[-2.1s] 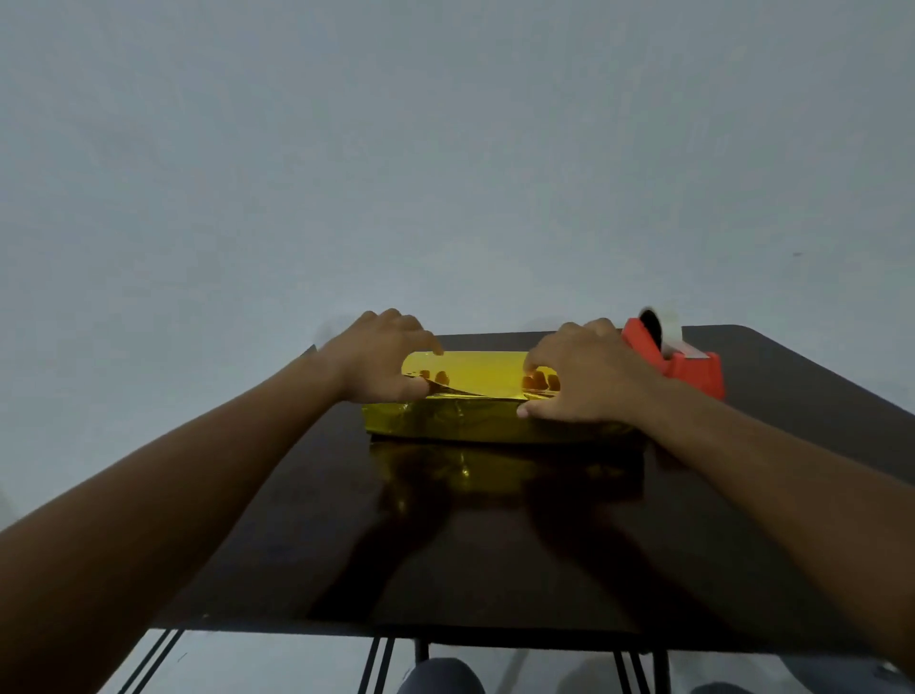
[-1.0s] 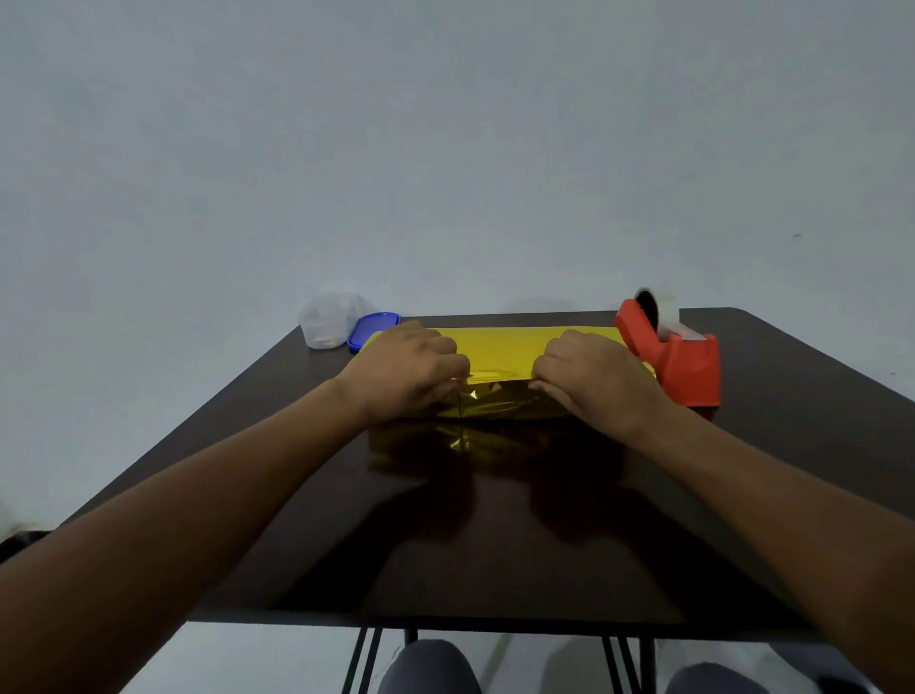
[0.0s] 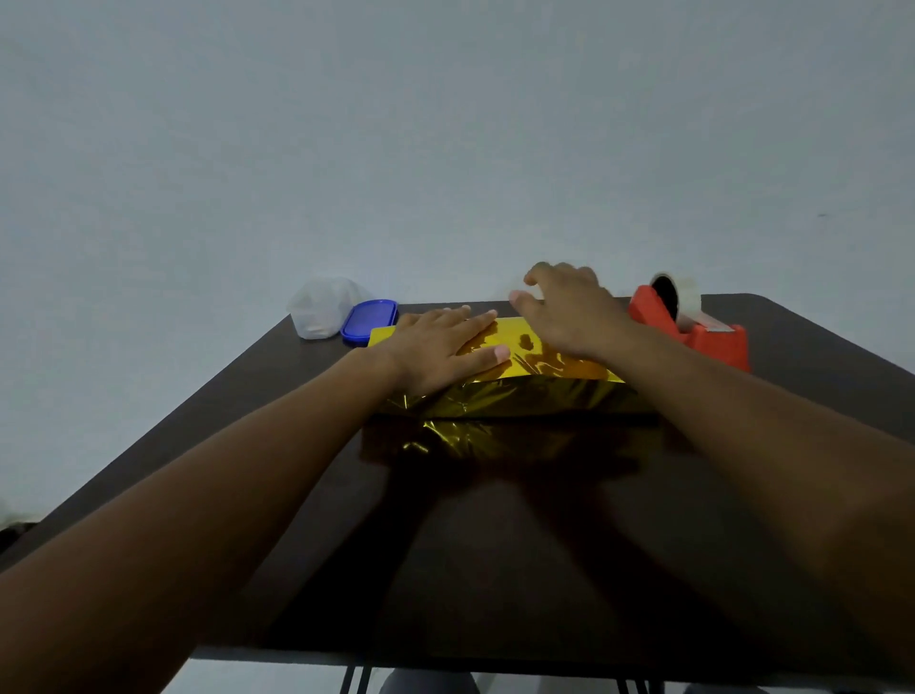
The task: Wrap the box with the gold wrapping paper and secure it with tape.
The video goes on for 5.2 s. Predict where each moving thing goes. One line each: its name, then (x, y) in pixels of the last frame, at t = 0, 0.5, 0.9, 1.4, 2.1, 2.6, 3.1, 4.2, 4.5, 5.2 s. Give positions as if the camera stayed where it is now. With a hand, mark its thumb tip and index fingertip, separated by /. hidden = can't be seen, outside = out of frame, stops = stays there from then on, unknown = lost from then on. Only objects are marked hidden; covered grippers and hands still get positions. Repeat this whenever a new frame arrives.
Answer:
box wrapped in gold foil paper: (512, 366) (507, 366) (510, 368) (516, 364) (523, 362) (517, 362) (514, 361) (530, 363) (531, 364) (520, 363)
left hand: (496, 351)/(491, 311) (486, 400)/(487, 310) (474, 367)/(472, 360) (485, 358)/(470, 359) (518, 321)/(507, 267) (504, 377)/(495, 305) (493, 392)/(498, 306) (504, 394)/(496, 309) (504, 392)/(495, 309) (495, 395)/(494, 309)
right hand: (515, 292)/(526, 290) (515, 339)/(527, 306) (525, 377)/(529, 358) (544, 372)/(547, 370) (554, 374)/(551, 369) (525, 288)/(537, 301) (527, 341)/(525, 319) (714, 311)/(699, 320) (719, 339)/(705, 363) (549, 348)/(545, 351)

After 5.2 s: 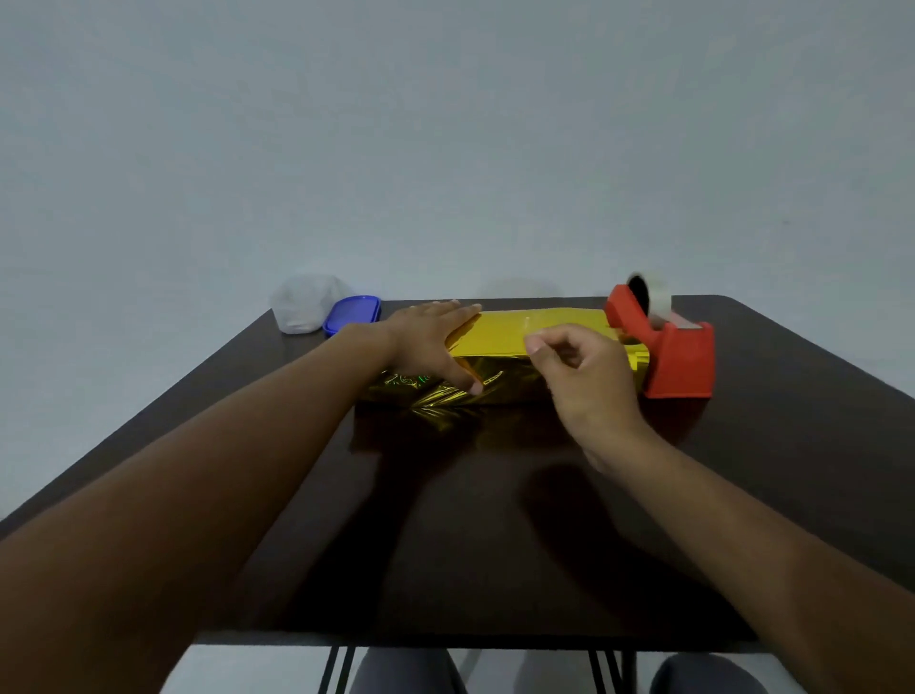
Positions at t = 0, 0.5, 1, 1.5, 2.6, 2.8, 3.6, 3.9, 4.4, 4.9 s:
left hand: (475, 387)/(475, 303) (478, 385)/(478, 302) (477, 386)/(479, 302) (471, 389)/(484, 300) (487, 371)/(486, 302) (501, 347)/(489, 310) (654, 334)/(642, 265) (690, 357)/(670, 276) (673, 370)/(671, 313) (628, 291)/(622, 280)
right hand: (528, 340)/(524, 343) (489, 363)/(542, 306) (500, 355)/(558, 316) (499, 365)/(551, 313) (515, 371)/(547, 326) (504, 359)/(527, 310) (666, 300)/(695, 323) (664, 314)/(671, 325) (684, 330)/(674, 350) (656, 327)/(657, 334)

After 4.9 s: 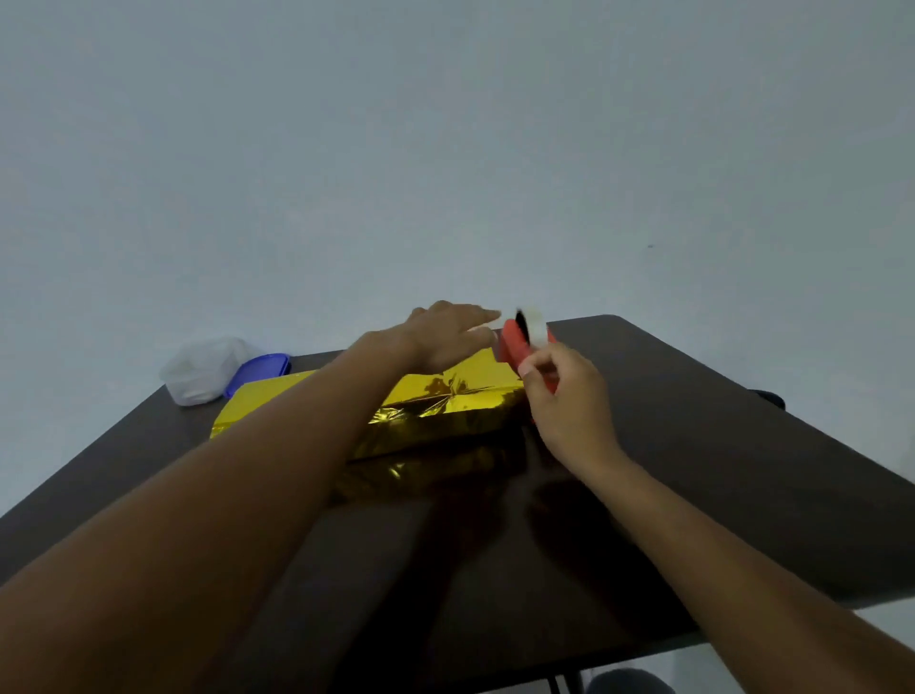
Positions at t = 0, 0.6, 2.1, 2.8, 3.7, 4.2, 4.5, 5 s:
box wrapped in gold foil paper: (375, 406) (386, 408) (367, 406) (367, 406) (396, 404) (398, 402) (389, 404) (396, 406)
left hand: (496, 332)/(498, 319) (381, 373)/(389, 359) (559, 383)/(548, 311) (554, 394)/(557, 350) (304, 432)/(319, 397) (299, 431)/(318, 395) (298, 430)/(318, 393) (385, 418)/(390, 369)
right hand: (522, 363)/(523, 369) (411, 416)/(408, 328) (527, 342)/(543, 361) (564, 367)/(557, 389) (313, 430)/(303, 335) (311, 410)/(318, 337) (353, 418)/(375, 364) (446, 398)/(440, 387)

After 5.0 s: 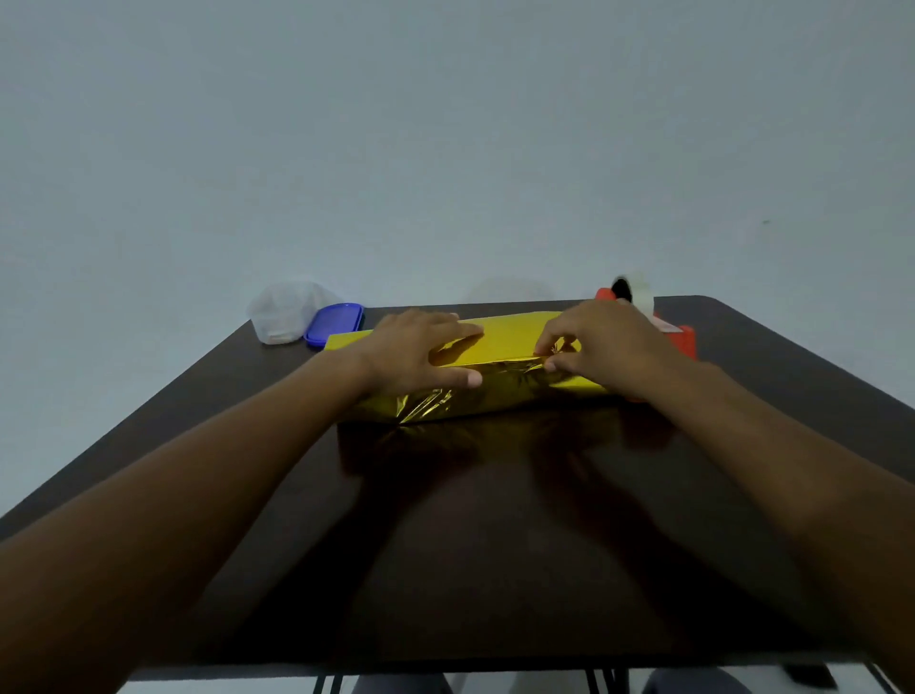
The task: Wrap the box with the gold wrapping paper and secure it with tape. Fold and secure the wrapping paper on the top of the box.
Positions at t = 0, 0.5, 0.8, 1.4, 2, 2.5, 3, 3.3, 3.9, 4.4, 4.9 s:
box wrapped in gold foil paper: (480, 366) (480, 367) (480, 366) (474, 367) (463, 361) (457, 361) (455, 361) (458, 369) (447, 405) (466, 321) (477, 303)
left hand: (478, 376)/(479, 327) (471, 380)/(477, 325) (468, 385)/(478, 326) (486, 323)/(470, 323) (500, 379)/(518, 329) (499, 386)/(515, 327) (496, 369)/(513, 330) (479, 297)/(472, 275) (439, 298)/(425, 346) (386, 218)/(424, 239) (414, 247)/(423, 239)
right hand: (541, 363)/(534, 351) (525, 358)/(529, 345) (541, 364)/(528, 345) (588, 311)/(574, 308) (545, 371)/(543, 336) (553, 348)/(552, 353) (529, 351)/(529, 338) (573, 331)/(564, 316) (525, 329)/(528, 343) (532, 236)/(510, 242) (559, 218)/(523, 239)

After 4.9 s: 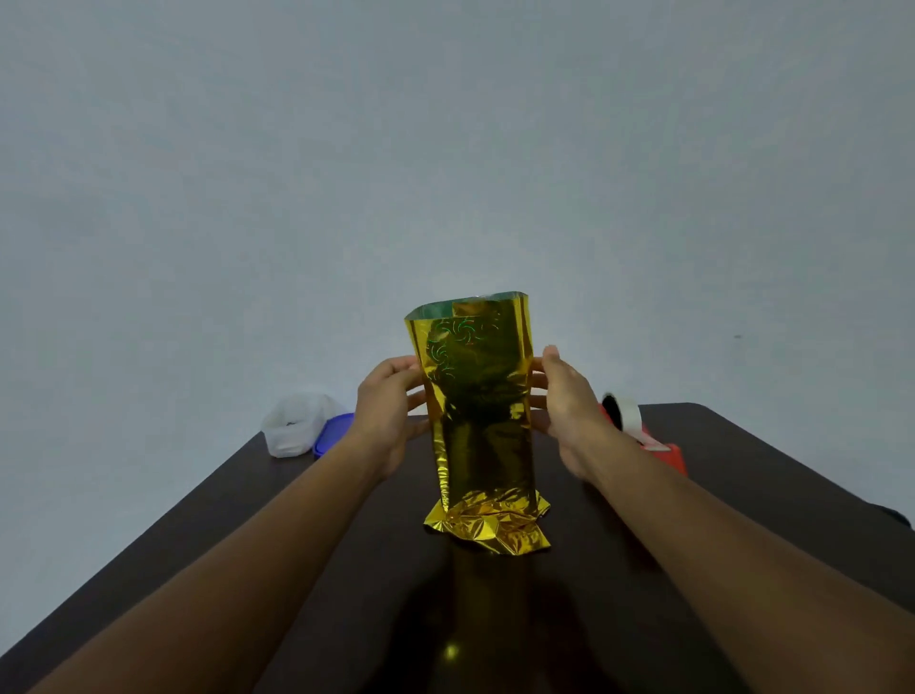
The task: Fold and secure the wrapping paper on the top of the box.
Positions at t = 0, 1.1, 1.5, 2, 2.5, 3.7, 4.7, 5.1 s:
box wrapped in gold foil paper: (479, 422) (494, 440) (491, 447) stops
left hand: (422, 376)/(430, 367) (475, 361)/(473, 338) (491, 402)/(478, 341) (444, 358)/(449, 347) (480, 375)/(476, 352) (496, 388)/(481, 353) stops
right hand: (548, 351)/(518, 366) (495, 287)/(479, 350) (468, 367)/(493, 359) (467, 371)/(490, 360) (462, 344)/(499, 353) (617, 424)/(639, 431) (652, 449)/(658, 455) (667, 467)/(658, 485)

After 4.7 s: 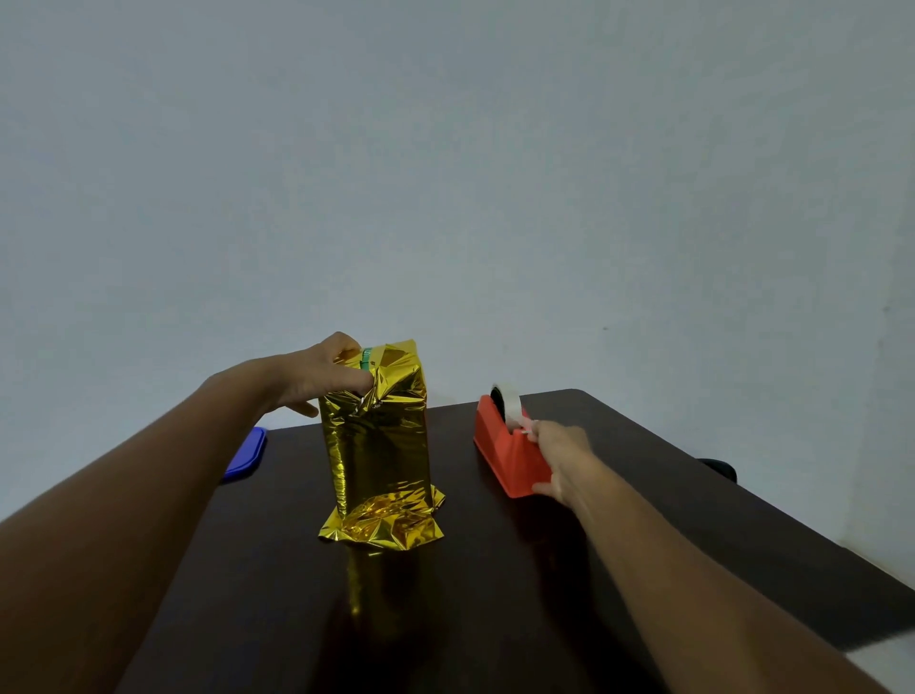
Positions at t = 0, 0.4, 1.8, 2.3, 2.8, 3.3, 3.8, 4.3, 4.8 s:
box wrapped in gold foil paper: (379, 444) (379, 447) (378, 450) (381, 450) (376, 443) (377, 440) (364, 437) (380, 425) (371, 432)
left hand: (377, 389)/(367, 355) (374, 395)/(365, 359) (372, 413)/(362, 362) (377, 413)/(366, 358) (345, 336)/(365, 359) (366, 360)/(329, 350) (360, 357)/(335, 372) (317, 279)/(331, 365) (317, 363)/(327, 368)
right hand: (527, 434)/(535, 438) (542, 448)/(534, 464) (338, 365)/(390, 354) (383, 373)/(402, 315) (404, 357)/(406, 329) (371, 302)/(392, 338) (439, 325)/(425, 369) (358, 395)/(417, 352) (378, 405)/(415, 329)

